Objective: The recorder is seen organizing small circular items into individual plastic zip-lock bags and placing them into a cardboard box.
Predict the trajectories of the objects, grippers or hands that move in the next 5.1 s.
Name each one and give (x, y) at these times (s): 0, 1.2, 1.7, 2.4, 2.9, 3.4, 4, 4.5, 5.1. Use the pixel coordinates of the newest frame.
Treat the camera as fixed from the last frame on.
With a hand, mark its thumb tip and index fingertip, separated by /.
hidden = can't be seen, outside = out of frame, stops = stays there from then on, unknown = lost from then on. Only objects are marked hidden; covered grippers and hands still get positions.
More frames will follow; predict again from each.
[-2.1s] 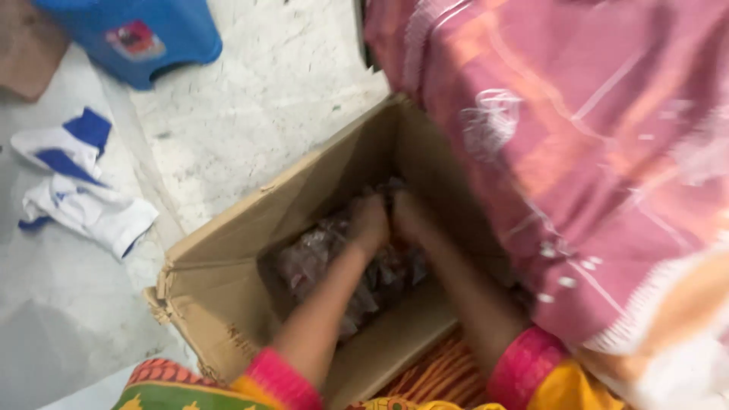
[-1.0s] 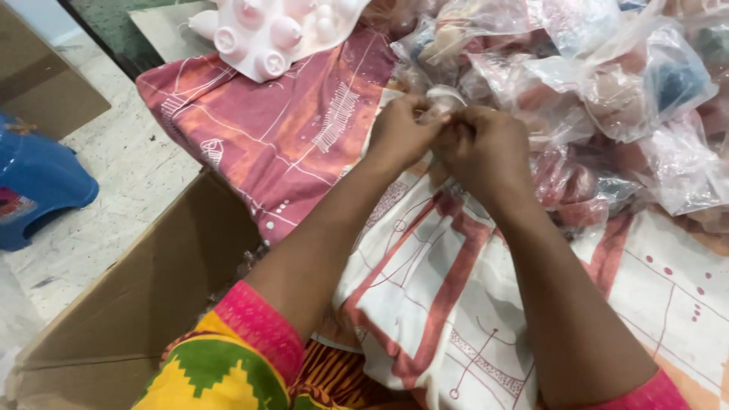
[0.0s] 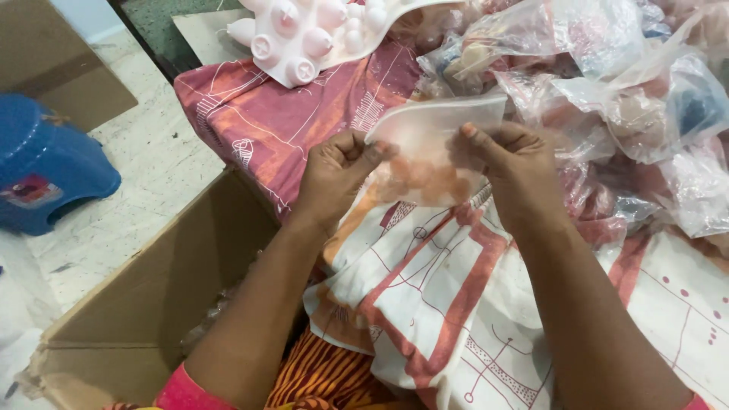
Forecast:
zip-lock bag of orange pieces: (431, 154) (430, 152) (422, 153) (411, 158) (412, 146) (414, 154) (410, 171) (407, 174) (405, 178)
left hand: (384, 147)/(388, 148) (419, 174)/(408, 146) (416, 170)/(411, 161) (361, 136)/(340, 108) (371, 149)/(367, 111) (366, 140)/(381, 118) (366, 154)/(361, 137) (361, 142)/(355, 129) (371, 172)/(368, 149)
right hand: (471, 133)/(460, 137) (431, 178)/(440, 150) (452, 152)/(448, 155) (453, 149)/(458, 127) (446, 143)/(458, 106) (474, 131)/(472, 115) (459, 144)/(455, 125) (460, 137)/(458, 131) (443, 168)/(439, 140)

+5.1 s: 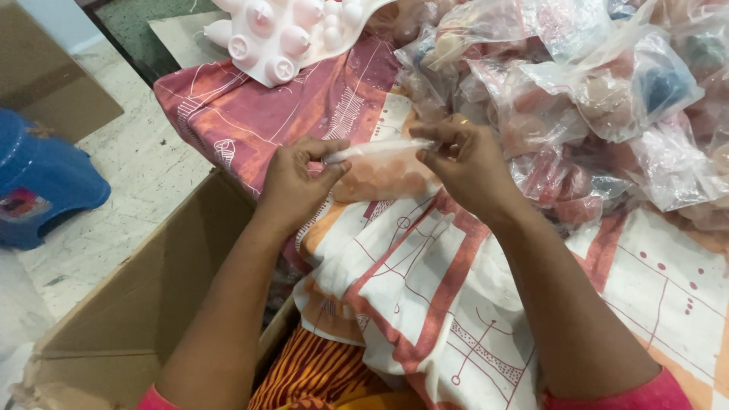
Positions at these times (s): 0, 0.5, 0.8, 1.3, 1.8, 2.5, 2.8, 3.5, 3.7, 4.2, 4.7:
zip-lock bag of orange pieces: (382, 171) (357, 160) (269, 182) (225, 291) (306, 338) hidden hidden hidden hidden hidden hidden
zip-lock bag of red, blue and cream round pieces: hidden hidden hidden hidden hidden hidden hidden (615, 46) (629, 39) (623, 39) (637, 45)
left hand: (347, 167)/(344, 144) (316, 129)/(320, 134) (229, 147)/(232, 152) (223, 258)/(224, 264) (297, 325)/(295, 323) (204, 275)/(211, 269) (223, 201)/(236, 193) (514, 89)/(511, 54) (487, 84)/(493, 65) (549, 117)/(524, 62) (496, 86)/(486, 55)
right hand: (418, 159)/(413, 131) (409, 130)/(402, 133) (293, 175)/(304, 144) (233, 284)/(241, 270) (311, 332)/(306, 325) (247, 310)/(251, 301) (226, 210)/(220, 190) (569, 126)/(598, 71) (619, 94)/(621, 68) (588, 105)/(598, 82) outside

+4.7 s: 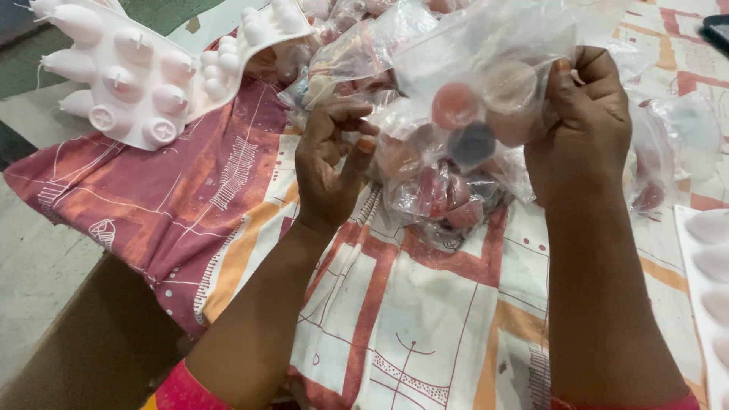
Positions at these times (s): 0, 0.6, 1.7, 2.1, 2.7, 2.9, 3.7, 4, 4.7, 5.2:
zip-lock bag of red, blue and cream round pieces: (484, 91) (408, 164) (409, 160) (412, 159) (400, 159) (401, 160) (411, 163) (409, 162) (402, 158) (403, 162)
left hand: (377, 144)/(367, 112) (367, 126)/(358, 156) (361, 123)/(350, 119) (375, 130)/(366, 93) (363, 124)/(357, 107) (361, 125)/(357, 102) (365, 127)/(361, 126) (357, 123)/(349, 107) (343, 122)/(348, 104) (363, 135)/(363, 114)
right hand: (552, 65)/(550, 62) (467, 111)/(460, 117) (465, 118)/(487, 121) (461, 125)/(455, 109) (452, 128)/(447, 114) (448, 132)/(445, 111) (459, 126)/(455, 126) (460, 130)/(454, 127) (438, 140)/(431, 119) (439, 125)/(435, 127)

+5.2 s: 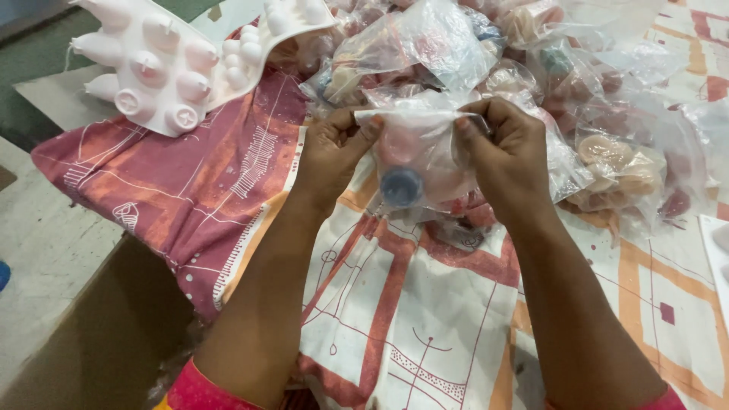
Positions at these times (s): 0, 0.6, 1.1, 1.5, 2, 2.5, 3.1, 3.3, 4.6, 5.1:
zip-lock bag of red, blue and cream round pieces: (419, 157) (208, 272) (174, 343) (255, 362) (261, 349) hidden hidden hidden hidden hidden
zip-lock bag of pink round pieces: hidden hidden hidden hidden hidden hidden hidden (434, 139) (395, 195) (392, 198)
left hand: (381, 128)/(381, 109) (177, 298)/(160, 232) (141, 339)/(152, 320) (248, 357)/(250, 343) (262, 360)/(260, 344) (224, 344)/(225, 336) (259, 247)/(262, 222) (414, 166)/(400, 133) (341, 143)/(365, 164) (332, 149)/(340, 151)
right hand: (458, 120)/(453, 123) (235, 215)/(231, 215) (191, 315)/(195, 323) (274, 339)/(285, 328) (262, 345)/(269, 326) (204, 347)/(214, 331) (249, 243)/(243, 225) (462, 158)/(451, 146) (456, 160)/(451, 164) (458, 161)/(460, 162)

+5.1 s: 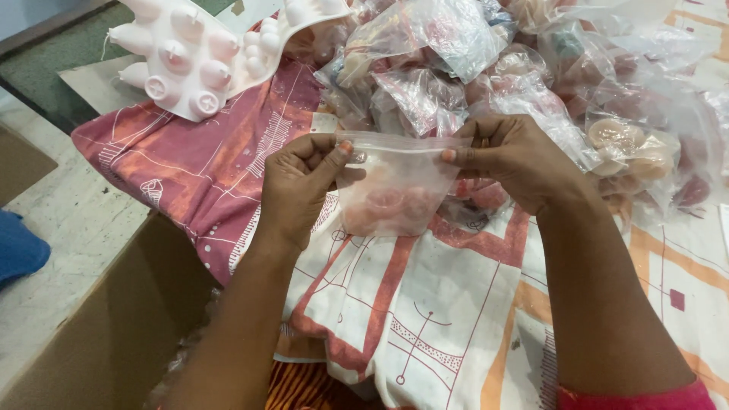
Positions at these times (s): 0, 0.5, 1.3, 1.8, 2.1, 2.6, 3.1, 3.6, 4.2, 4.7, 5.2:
left hand: (344, 146)/(351, 147) (346, 152)/(347, 151) (354, 153)/(354, 148) (380, 160)/(382, 151) (383, 158)/(383, 152) (382, 164)/(381, 162) (365, 164)/(363, 159) (372, 165)/(370, 162) (393, 174)/(390, 168) (387, 173)/(387, 169) (369, 166)/(367, 161)
right hand: (449, 155)/(451, 156) (449, 164)/(463, 156) (447, 168)/(450, 160) (427, 170)/(428, 159) (416, 173)/(420, 166) (408, 175)/(410, 164) (408, 170)/(409, 160) (409, 169)/(411, 162) (403, 174)/(401, 164) (414, 168)/(420, 161) (436, 156)/(443, 149)

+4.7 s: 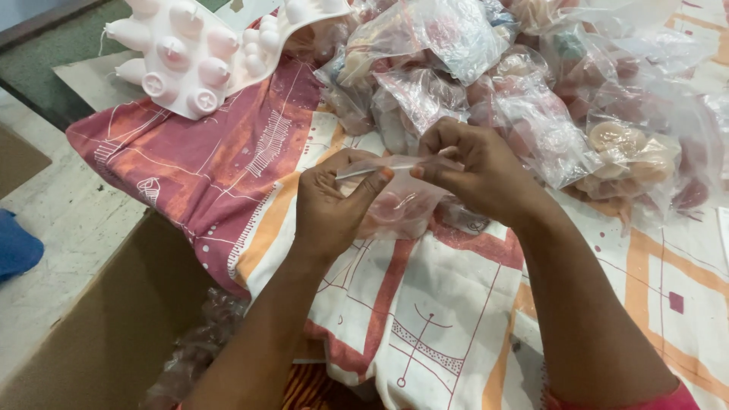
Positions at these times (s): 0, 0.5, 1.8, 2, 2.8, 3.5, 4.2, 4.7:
zip-lock bag of pink round pieces: (395, 198) (391, 193) (393, 197) (394, 197) (382, 178) (389, 182) stops
left hand: (389, 175)/(389, 170) (371, 167)/(369, 161) (383, 172)/(382, 169) (385, 173)/(385, 168) (338, 154)/(316, 139) (365, 180)/(353, 142) (350, 168)/(341, 134) (350, 158)/(346, 152)
right hand: (416, 170)/(422, 162) (438, 157)/(445, 150) (425, 169)/(427, 163) (426, 167)/(429, 165) (433, 149)/(438, 140) (427, 167)/(422, 137) (433, 159)/(428, 135) (440, 145)/(438, 143)

